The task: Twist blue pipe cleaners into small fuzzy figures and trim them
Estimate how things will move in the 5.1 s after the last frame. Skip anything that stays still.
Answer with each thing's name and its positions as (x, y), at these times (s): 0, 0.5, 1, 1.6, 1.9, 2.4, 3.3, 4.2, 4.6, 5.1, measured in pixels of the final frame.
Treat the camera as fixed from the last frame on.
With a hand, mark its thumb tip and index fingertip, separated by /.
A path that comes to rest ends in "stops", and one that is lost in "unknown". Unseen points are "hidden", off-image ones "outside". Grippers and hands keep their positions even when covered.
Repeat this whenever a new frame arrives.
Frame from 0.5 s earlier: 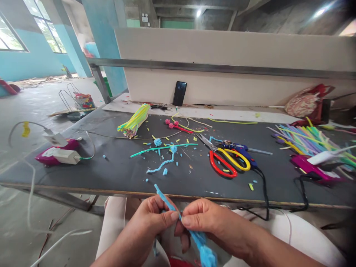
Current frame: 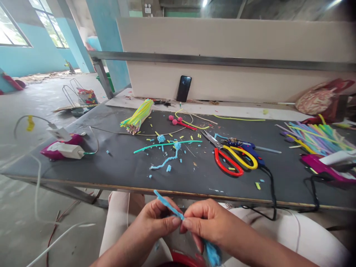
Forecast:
blue pipe cleaner bunch with two fuzzy heads: (184, 220) (178, 211) (176, 214) (185, 218) (184, 219) (184, 247) (181, 262) (172, 226) (179, 215) (181, 207)
left hand: (182, 219)/(180, 220) (181, 214)/(179, 225) (170, 207)/(167, 218) (176, 229)/(180, 228) (169, 226)/(181, 221) (178, 250)/(175, 259) (174, 265)/outside (173, 218)/(171, 226) (168, 209)/(172, 214) (182, 215)/(175, 221)
right hand: (182, 224)/(181, 236) (189, 217)/(189, 230) (181, 217)/(181, 235) (188, 214)/(193, 229) (180, 209)/(185, 228) (189, 252)/(182, 263) (183, 255)/outside (180, 236)/(182, 251) (177, 224)/(179, 240) (181, 220)/(169, 206)

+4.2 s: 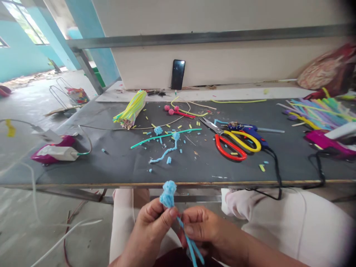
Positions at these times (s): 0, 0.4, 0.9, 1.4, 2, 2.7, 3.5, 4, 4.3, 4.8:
blue pipe cleaner bunch with two fuzzy heads: (178, 218) (183, 206) (185, 199) (188, 209) (190, 212) (180, 230) (185, 229) (176, 224) (176, 213) (178, 225)
left hand: (178, 210)/(177, 219) (171, 202)/(176, 206) (187, 207)/(180, 214) (182, 218)/(188, 218) (182, 218)/(183, 224) (179, 226)/(180, 230) (179, 223)/(174, 236) (179, 227)/(166, 232) (177, 223)/(174, 228) (175, 219)/(173, 234)
right hand: (186, 229)/(190, 242) (182, 216)/(186, 232) (186, 212)/(173, 199) (203, 209)/(200, 222) (195, 217)/(196, 230) (190, 231)/(182, 242) (187, 233)/(188, 228) (187, 224)/(185, 235) (185, 212)/(184, 220) (184, 223)/(184, 224)

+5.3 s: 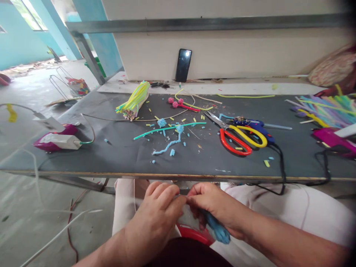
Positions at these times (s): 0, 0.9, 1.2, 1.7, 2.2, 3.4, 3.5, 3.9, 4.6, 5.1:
blue pipe cleaner bunch with two fuzzy heads: (209, 218) (178, 231) (188, 233) (178, 240) (180, 232) (179, 233) (179, 235) (179, 240) (182, 233) (185, 228)
left hand: (175, 211)/(182, 209) (182, 226)/(179, 228) (173, 231)/(179, 239) (181, 236)/(176, 239) (182, 227)/(178, 228) (171, 229)/(172, 241) (176, 228)/(180, 239) (180, 240)/(175, 241) (175, 231)/(171, 247) (180, 228)/(179, 230)
right hand: (186, 200)/(189, 203) (193, 235)/(189, 244) (183, 224)/(187, 243) (192, 240)/(190, 250) (191, 224)/(189, 233) (190, 239)/(196, 243) (191, 239)/(196, 246) (196, 246)/(192, 250) (196, 241)/(203, 254) (185, 222)/(194, 248)

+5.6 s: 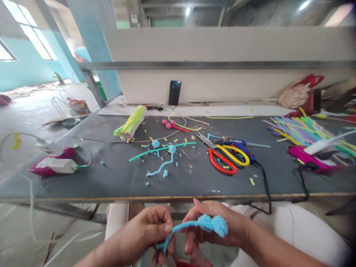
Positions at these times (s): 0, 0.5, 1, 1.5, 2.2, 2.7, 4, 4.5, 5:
blue pipe cleaner bunch with two fuzzy heads: (186, 225) (197, 198) (203, 169) (210, 156) (212, 153) (221, 156) (217, 159) (217, 161) (218, 162)
left hand: (175, 227)/(169, 233) (197, 202)/(191, 208) (204, 180)/(201, 182) (205, 165)/(207, 164) (207, 163)/(208, 161) (208, 168)/(205, 166) (215, 172)/(209, 170) (218, 166)/(213, 167) (220, 168)/(217, 174)
right hand: (196, 199)/(182, 233) (196, 189)/(194, 197) (199, 161)/(202, 168) (207, 153)/(210, 157) (207, 158)/(213, 162) (210, 160)/(213, 164) (215, 153)/(217, 161) (216, 155)/(221, 161) (217, 156)/(215, 162)

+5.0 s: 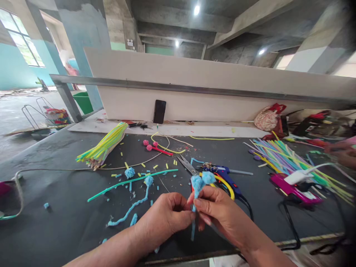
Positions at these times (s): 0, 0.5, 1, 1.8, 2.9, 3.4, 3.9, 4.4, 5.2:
blue pipe cleaner bunch with two fuzzy heads: (194, 206) (191, 196) (195, 200) (185, 195) (188, 201) (189, 198) (188, 200) (189, 201) (182, 216)
blue pipe cleaner figure with one fuzzy head: (138, 202) (138, 202) (138, 202) (138, 202) (138, 202) (138, 202) (138, 202) (138, 202) (145, 187)
left hand: (197, 215)/(194, 221) (182, 210)/(180, 214) (192, 210)/(188, 218) (189, 207)/(191, 216) (181, 211)/(181, 222) (186, 207)/(181, 216) (190, 210)/(190, 218) (188, 207)/(183, 215) (149, 191)/(147, 201)
right hand: (192, 199)/(191, 205) (186, 192)/(196, 201) (190, 200)/(191, 205) (184, 200)/(185, 201) (182, 197)/(192, 204) (187, 195)/(181, 194) (186, 195)/(192, 201) (186, 191)/(191, 197) (179, 213)/(187, 214)

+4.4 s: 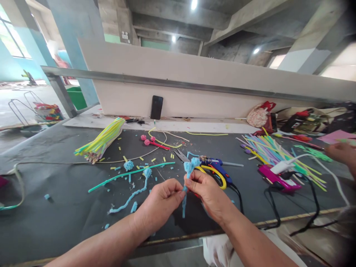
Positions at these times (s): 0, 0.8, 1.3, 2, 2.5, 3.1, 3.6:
blue pipe cleaner bunch with two fuzzy heads: (185, 187) (179, 201) (178, 194) (179, 201) (181, 201) (179, 198) (178, 201)
blue pipe cleaner figure with one fuzzy head: (136, 193) (144, 177) (161, 212) (166, 209) (165, 211) (167, 212) (164, 214)
left hand: (184, 192)/(180, 199) (148, 180)/(146, 189) (172, 195)/(166, 198) (175, 195)/(173, 198) (182, 197)/(177, 196) (178, 197)/(174, 198) (178, 198)/(173, 199)
right hand: (183, 179)/(187, 184) (176, 197)/(184, 198) (175, 189)/(182, 193) (176, 196)/(180, 197) (177, 194)/(182, 195) (178, 193)/(181, 192) (175, 196)/(176, 191)

